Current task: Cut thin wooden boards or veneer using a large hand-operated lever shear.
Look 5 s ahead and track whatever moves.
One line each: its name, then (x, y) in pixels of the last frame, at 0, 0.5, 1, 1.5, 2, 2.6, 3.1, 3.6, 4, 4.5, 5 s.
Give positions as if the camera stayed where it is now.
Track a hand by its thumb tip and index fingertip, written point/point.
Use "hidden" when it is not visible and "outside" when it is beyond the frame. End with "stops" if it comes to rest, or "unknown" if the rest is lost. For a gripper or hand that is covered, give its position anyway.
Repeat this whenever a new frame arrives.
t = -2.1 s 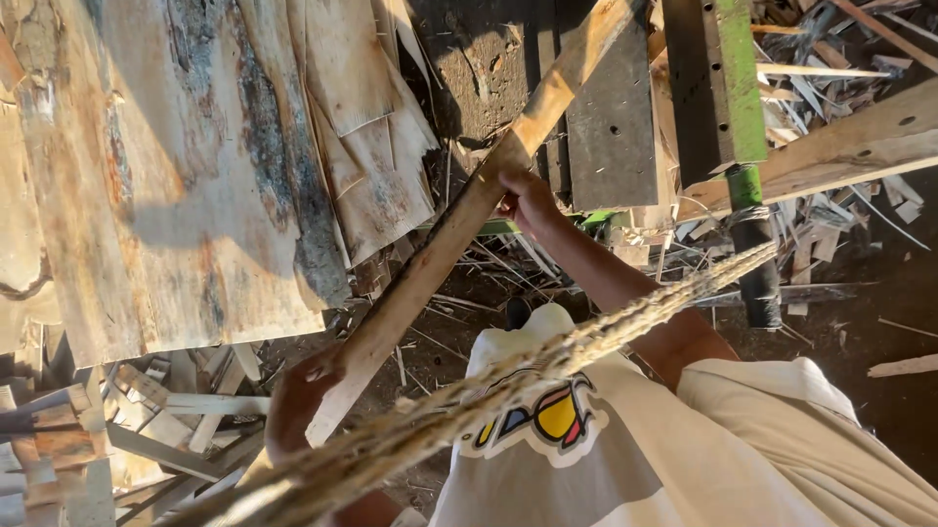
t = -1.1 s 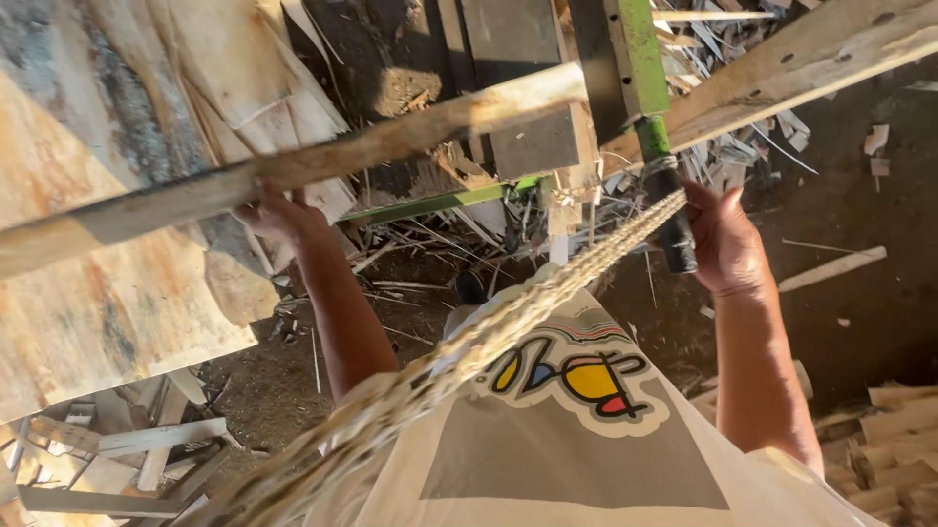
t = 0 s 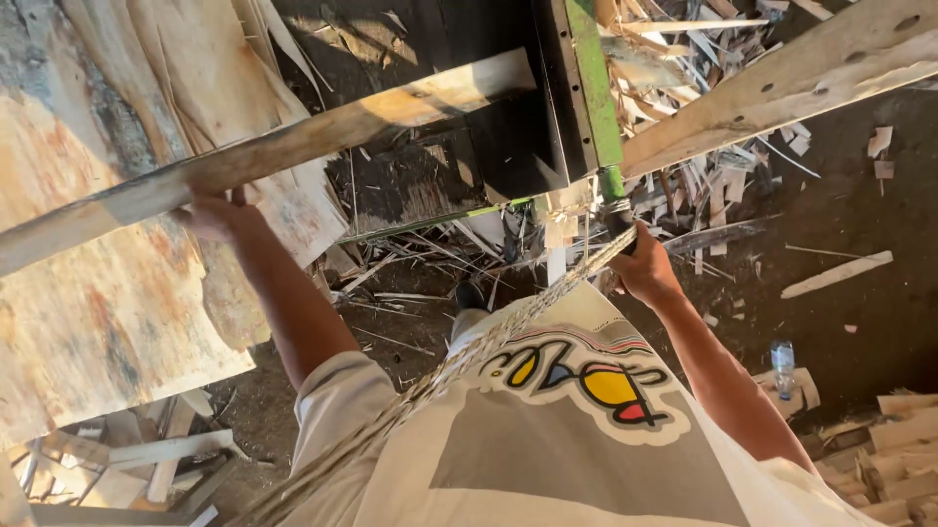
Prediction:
long stained veneer strip: (249, 161) (394, 95) (493, 109) (510, 91) (499, 89) (502, 97) (495, 80) (511, 72) (525, 82) (525, 100) (522, 100)
green shear lever with black handle: (596, 95) (617, 74) (620, 66) (622, 65) (615, 64) (618, 60) (611, 51) (611, 55) (610, 70) (607, 74) (602, 87)
left hand: (176, 186)/(162, 199) (340, 20)/(333, 10) (502, 272)/(501, 266) (535, 235)/(528, 223) (530, 204)/(539, 210) (514, 260)/(514, 248) (518, 237)/(497, 215) (541, 212)/(511, 176) (544, 205)/(517, 178) (550, 200)/(517, 169) (537, 167)/(506, 140)
right hand: (613, 253)/(617, 224) (623, 252)/(632, 240) (620, 244)/(629, 209) (632, 251)/(636, 210) (628, 254)/(632, 215) (644, 259)/(643, 223) (634, 261)/(635, 221) (636, 258)/(636, 216) (626, 256)/(632, 219) stops

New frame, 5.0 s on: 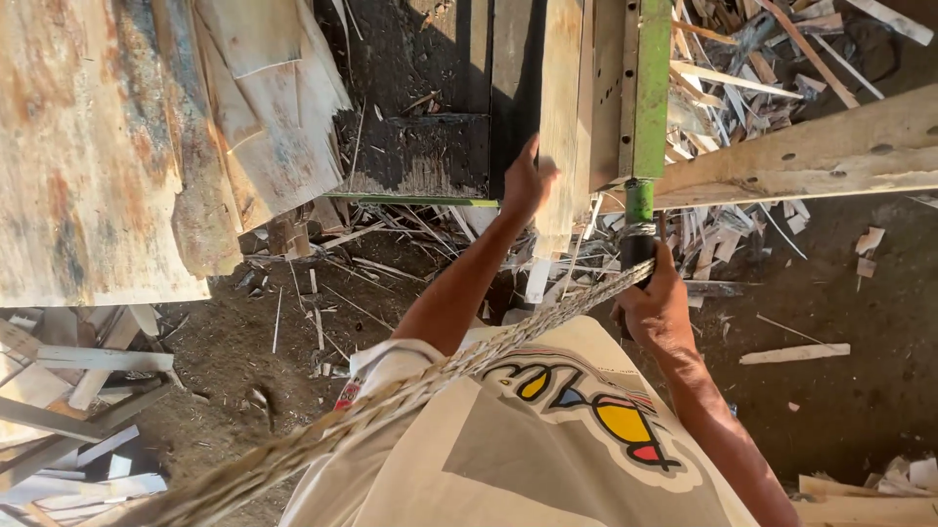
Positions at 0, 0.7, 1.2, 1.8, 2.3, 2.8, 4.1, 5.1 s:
long stained veneer strip: (560, 102) (570, 106) (566, 102) (533, 74) (524, 70) (535, 87) (550, 142) (568, 71)
green shear lever with black handle: (649, 110) (639, 108) (617, 119) (626, 93) (646, 87) (655, 82) (651, 128) (670, 84)
left hand: (555, 174)/(533, 138) (565, 151)/(541, 110) (557, 151)/(541, 101) (513, 211)/(498, 168) (529, 237)/(485, 184) (500, 237)/(515, 229) (536, 260)/(534, 262) (557, 214)/(539, 195)
right hand: (626, 289)/(633, 248) (610, 264)/(627, 237) (595, 269)/(617, 238) (596, 269)/(611, 246) (609, 268)/(629, 242) (610, 275)/(628, 253) (598, 236)/(594, 234) (623, 296)/(648, 235)

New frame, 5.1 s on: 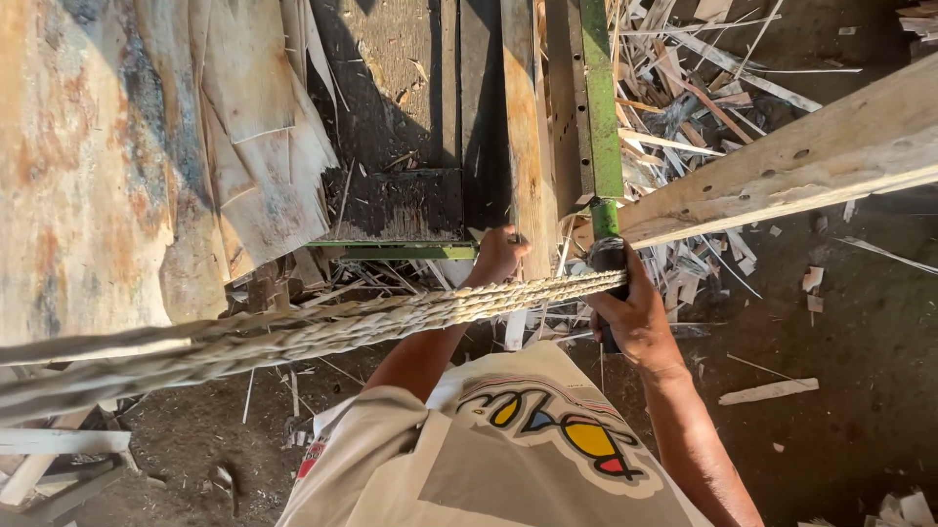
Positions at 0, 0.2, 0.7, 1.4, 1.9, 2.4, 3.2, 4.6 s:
long stained veneer strip: (525, 124) (528, 126) (518, 136) (517, 142) (519, 142) (527, 158) (533, 171) (485, 157)
green shear lever with black handle: (601, 117) (584, 131) (595, 127) (586, 129) (586, 135) (586, 153) (579, 176) (577, 138)
left hand: (528, 246)/(511, 232) (534, 235)/(518, 218) (521, 251)/(508, 234) (519, 268)/(504, 250) (519, 230)/(505, 213) (523, 216)/(514, 202) (516, 195)/(515, 185) (481, 275)/(481, 268)
right hand: (587, 296)/(602, 242) (572, 296)/(582, 250) (584, 292)/(590, 258) (578, 289)/(585, 255) (580, 291)/(584, 262) (577, 302)/(598, 250) (573, 301)/(588, 263) (548, 292)/(553, 268)

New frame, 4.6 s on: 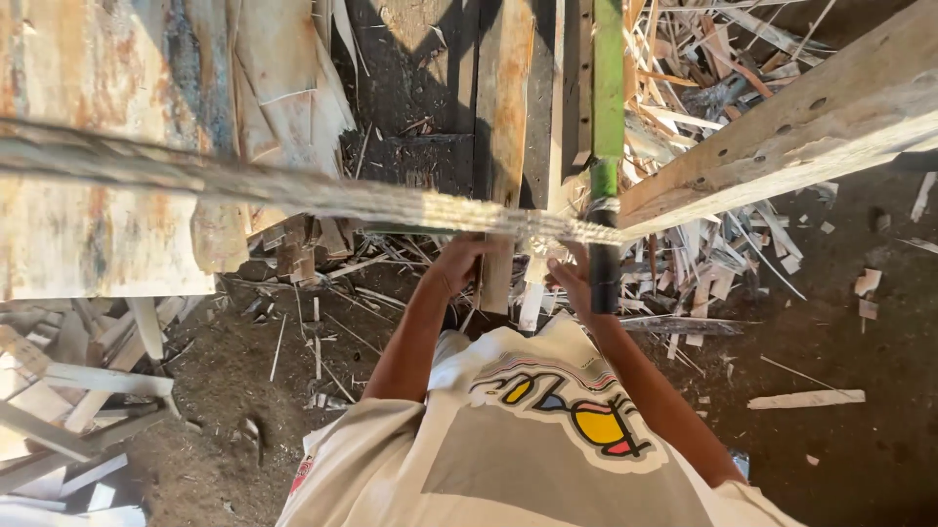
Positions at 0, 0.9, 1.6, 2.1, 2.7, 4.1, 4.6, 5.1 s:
long stained veneer strip: (506, 124) (538, 126) (438, 149) (266, 299) hidden hidden hidden hidden
wide pale veneer offcut: hidden hidden hidden hidden hidden (588, 92) (588, 85) (657, 31)
left hand: (496, 243)/(497, 237) (537, 268)/(522, 282) (476, 186)/(472, 179) (335, 315)/(332, 310) (269, 471)/(278, 452) (439, 312)/(439, 310) (448, 292)/(445, 290) (465, 268)/(466, 265)
right hand: (563, 263)/(570, 241) (535, 307)/(531, 300) (569, 328)/(574, 320) (514, 316)/(517, 314) (308, 420)/(308, 404) (575, 179)/(586, 192) (581, 195)/(586, 197) (656, 132)/(660, 130)

